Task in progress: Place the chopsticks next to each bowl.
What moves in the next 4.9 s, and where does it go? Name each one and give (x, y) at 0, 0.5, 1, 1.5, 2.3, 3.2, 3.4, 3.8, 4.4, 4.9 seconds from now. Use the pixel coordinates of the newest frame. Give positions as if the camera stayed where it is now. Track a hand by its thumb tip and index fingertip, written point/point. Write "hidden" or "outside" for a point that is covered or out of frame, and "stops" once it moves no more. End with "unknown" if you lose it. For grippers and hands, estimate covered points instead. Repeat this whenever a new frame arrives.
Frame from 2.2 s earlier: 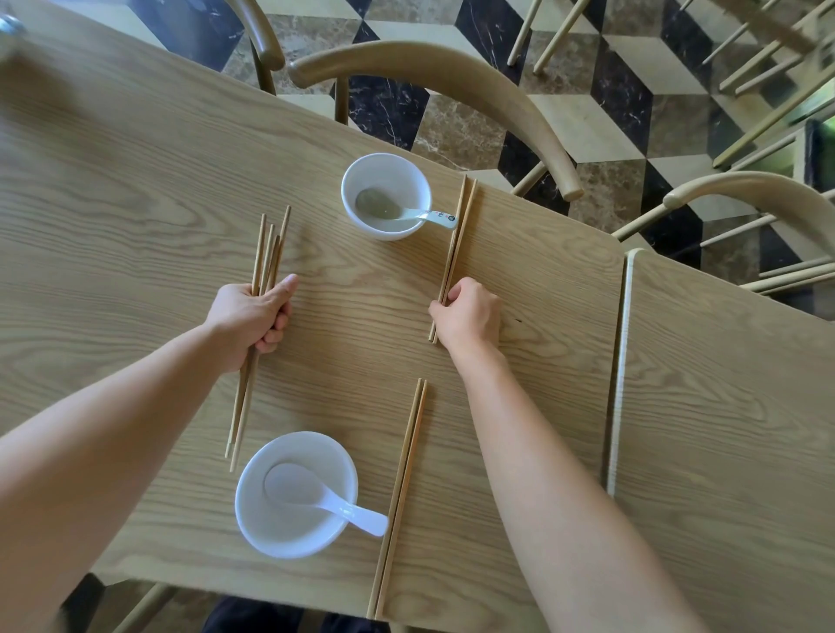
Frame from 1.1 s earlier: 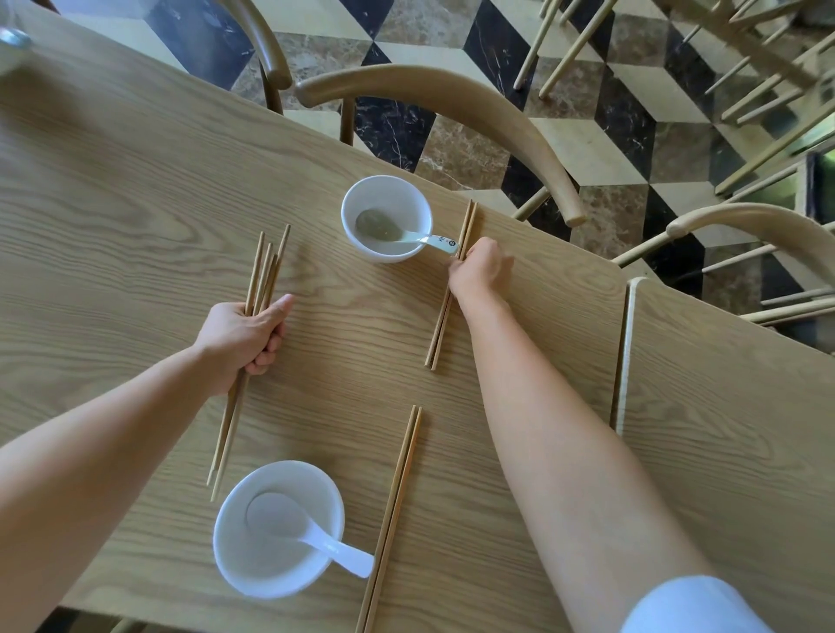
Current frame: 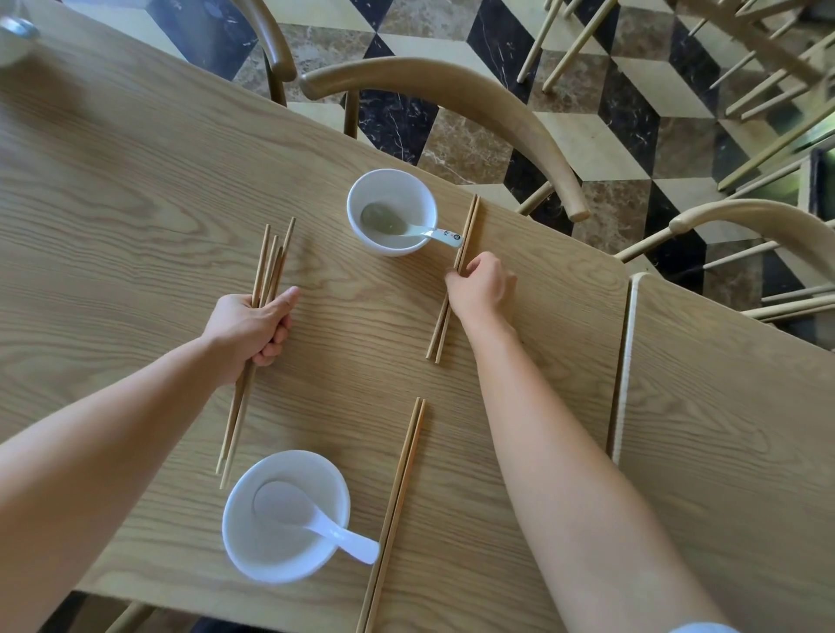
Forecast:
pair of wooden chopsticks: (254, 352) (254, 351) (252, 351) (180, 398) outside hidden hidden outside outside outside
left hand: (302, 287)/(286, 319) (301, 287)/(286, 318) (300, 286)/(286, 317) (244, 318)/(225, 355) outside unknown
right hand: (454, 265)/(466, 271) (441, 299)/(457, 299) (440, 299)/(455, 302) (485, 497)/(484, 502) unknown

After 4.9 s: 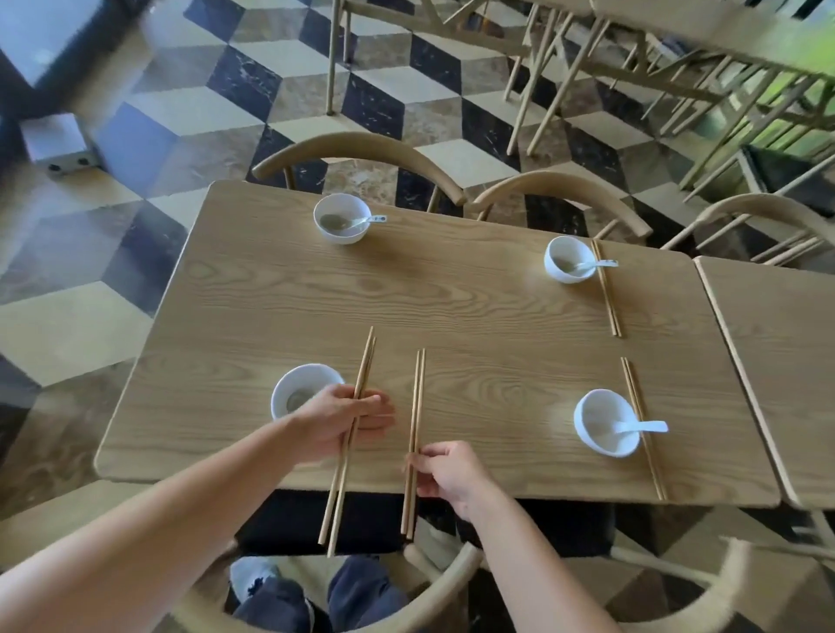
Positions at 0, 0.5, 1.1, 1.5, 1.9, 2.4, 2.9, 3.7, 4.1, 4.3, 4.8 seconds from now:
pair of wooden chopsticks: (414, 444) (392, 415) (392, 416) (395, 417) (395, 417) (386, 410) (387, 412) stops
pair of wooden chopsticks: (348, 440) (182, 436) (223, 442) (230, 443) (232, 447) (224, 457) (221, 459) (217, 404) (353, 369) (377, 371) (392, 379)
left hand: (382, 402)/(391, 406) (203, 392)/(222, 393) (240, 402)/(252, 408) (246, 404)/(258, 410) (249, 410)/(262, 414) (243, 417)/(255, 423) (239, 417)/(251, 424) (224, 355)/(244, 365) (354, 310)/(368, 321) (382, 314)/(396, 322) (401, 320)/(418, 330)
right hand: (406, 462)/(410, 459) (387, 430)/(392, 434) (392, 431)/(397, 430) (388, 429)/(394, 429) (390, 432)/(395, 431) (382, 423)/(387, 427) (383, 427)/(387, 429) (388, 410)/(393, 420) (366, 377)/(359, 385) (378, 389)/(377, 401) (387, 406)/(388, 409)

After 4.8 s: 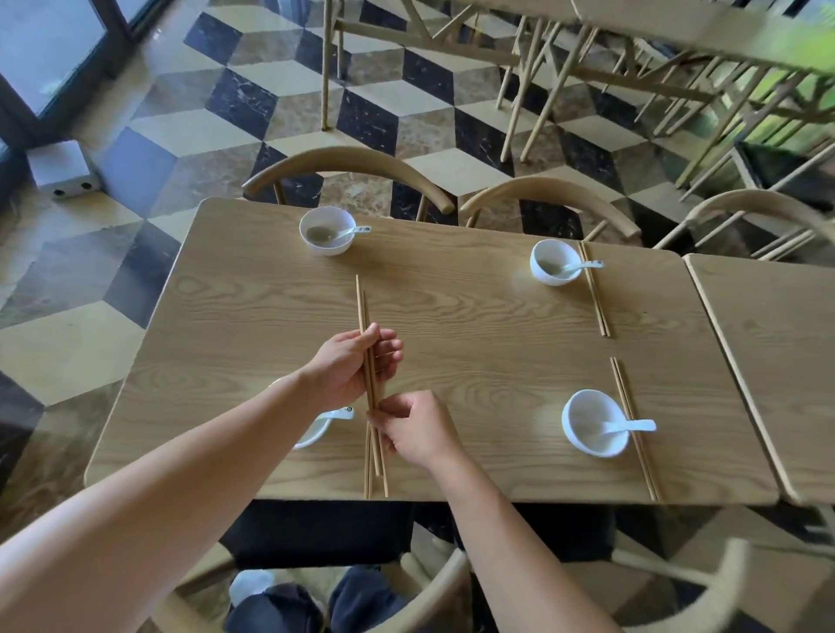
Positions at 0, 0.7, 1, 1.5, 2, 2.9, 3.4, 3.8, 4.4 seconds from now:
pair of wooden chopsticks: (370, 385) (414, 396) (405, 396) (400, 406) (396, 401) (394, 267) (381, 267) stops
left hand: (380, 327)/(396, 336) (426, 360)/(438, 367) (421, 370)/(431, 374) (417, 389)/(424, 392) (411, 380)/(418, 383) (285, 294)/(251, 274) (283, 302)/(253, 283) stops
right hand: (365, 412)/(366, 415) (407, 416)/(405, 419) (399, 415)/(395, 422) (396, 416)/(390, 423) (392, 413)/(387, 418) (385, 284)/(393, 280) (375, 280)/(386, 280) stops

